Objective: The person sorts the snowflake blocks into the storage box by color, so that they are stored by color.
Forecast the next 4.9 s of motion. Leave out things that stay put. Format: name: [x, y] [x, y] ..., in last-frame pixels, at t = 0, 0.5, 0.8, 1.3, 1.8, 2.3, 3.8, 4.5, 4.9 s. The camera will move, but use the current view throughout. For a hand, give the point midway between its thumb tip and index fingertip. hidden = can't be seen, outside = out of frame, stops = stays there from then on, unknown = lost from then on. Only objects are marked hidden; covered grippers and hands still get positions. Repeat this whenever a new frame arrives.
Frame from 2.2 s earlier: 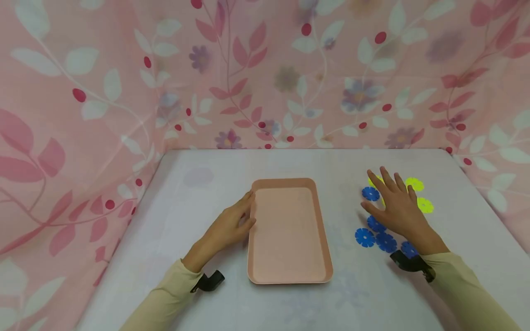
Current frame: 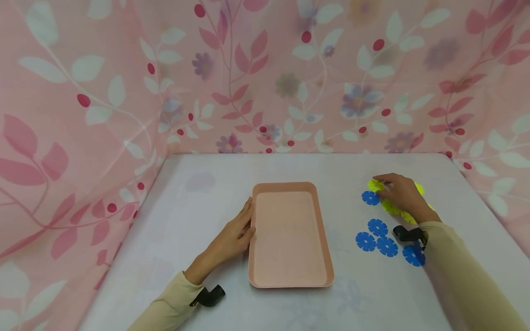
yellow snowflake block: [376, 186] [377, 187] [376, 188] [377, 189] [372, 183] [361, 184] [309, 193] [287, 194] [283, 196]
pink rectangular tray: [290, 234] [290, 234] [290, 234] [290, 234] [290, 234] [294, 236] hidden [301, 236] [303, 237]
right hand: [375, 187] [374, 189] [372, 188] [374, 191] [369, 186] [359, 187] [306, 197] [284, 198] [281, 199]

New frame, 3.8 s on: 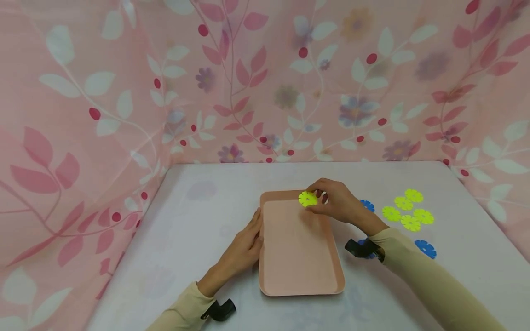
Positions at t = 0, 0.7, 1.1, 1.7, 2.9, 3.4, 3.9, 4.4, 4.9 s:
yellow snowflake block: [308, 199] [287, 200] [283, 203] [277, 205] [274, 208] stops
right hand: [305, 203] [284, 204] [281, 206] [276, 208] [281, 206] [297, 198] [327, 188] [355, 178] [377, 173]

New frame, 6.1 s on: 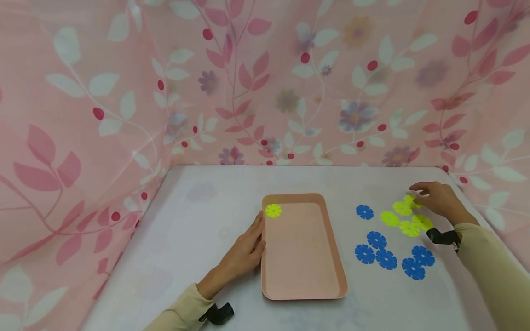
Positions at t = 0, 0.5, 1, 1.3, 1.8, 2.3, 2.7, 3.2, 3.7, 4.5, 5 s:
yellow snowflake block: [412, 200] [413, 202] [415, 201] [419, 202] [418, 196] [409, 189] [402, 186] [387, 184] [371, 183] [349, 186] [338, 189]
right hand: [413, 196] [411, 203] [411, 204] [414, 206] [413, 200] [405, 192] [396, 188] [383, 185] [369, 186] [345, 189] [334, 192]

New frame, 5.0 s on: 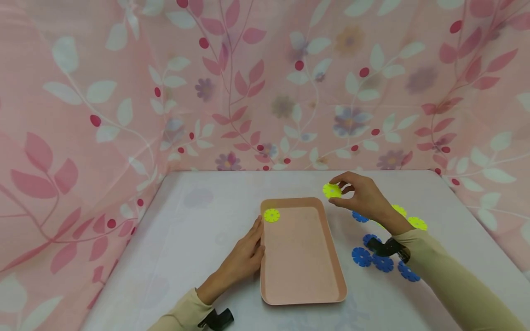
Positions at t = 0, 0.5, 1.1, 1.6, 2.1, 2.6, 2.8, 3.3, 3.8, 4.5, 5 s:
yellow snowflake block: [332, 191] [327, 192] [316, 195] [306, 200] [299, 207] [294, 212] [293, 212] stops
right hand: [330, 195] [325, 196] [313, 200] [303, 205] [296, 211] [290, 216] [290, 217] [288, 218] [289, 217] [328, 200] [363, 192]

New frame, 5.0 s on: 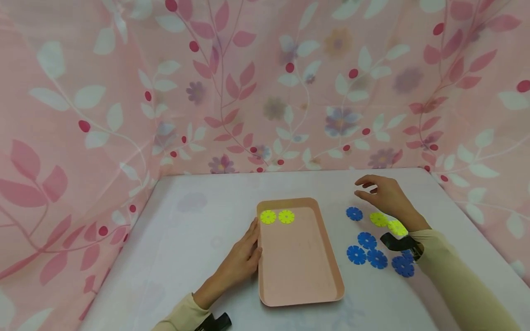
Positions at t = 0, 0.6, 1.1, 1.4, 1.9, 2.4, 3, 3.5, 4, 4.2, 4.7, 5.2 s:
yellow snowflake block: [389, 209] [389, 209] [389, 209] [389, 209] [389, 208] [391, 208] [390, 208] [386, 201] [381, 198] [378, 197] [371, 196] [360, 194]
right hand: [356, 191] [378, 192] [388, 205] [388, 211] [385, 212] [387, 215] [387, 213] [384, 207] [378, 203] [375, 203] [366, 201] [358, 200]

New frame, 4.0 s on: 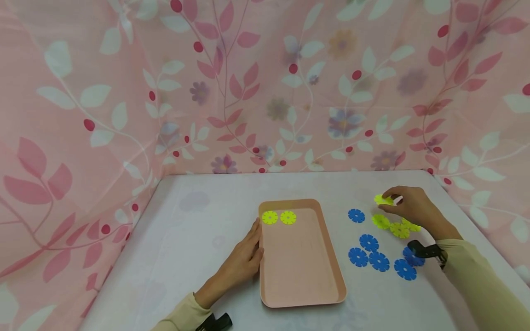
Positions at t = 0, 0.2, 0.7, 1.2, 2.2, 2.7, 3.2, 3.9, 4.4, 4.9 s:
yellow snowflake block: [384, 200] [381, 199] [373, 197] [363, 196] [349, 195] [338, 197] [328, 200] [317, 207] [312, 211] [307, 214]
right hand: [381, 205] [378, 204] [368, 202] [361, 202] [347, 200] [336, 202] [326, 205] [314, 213] [310, 217] [304, 219]

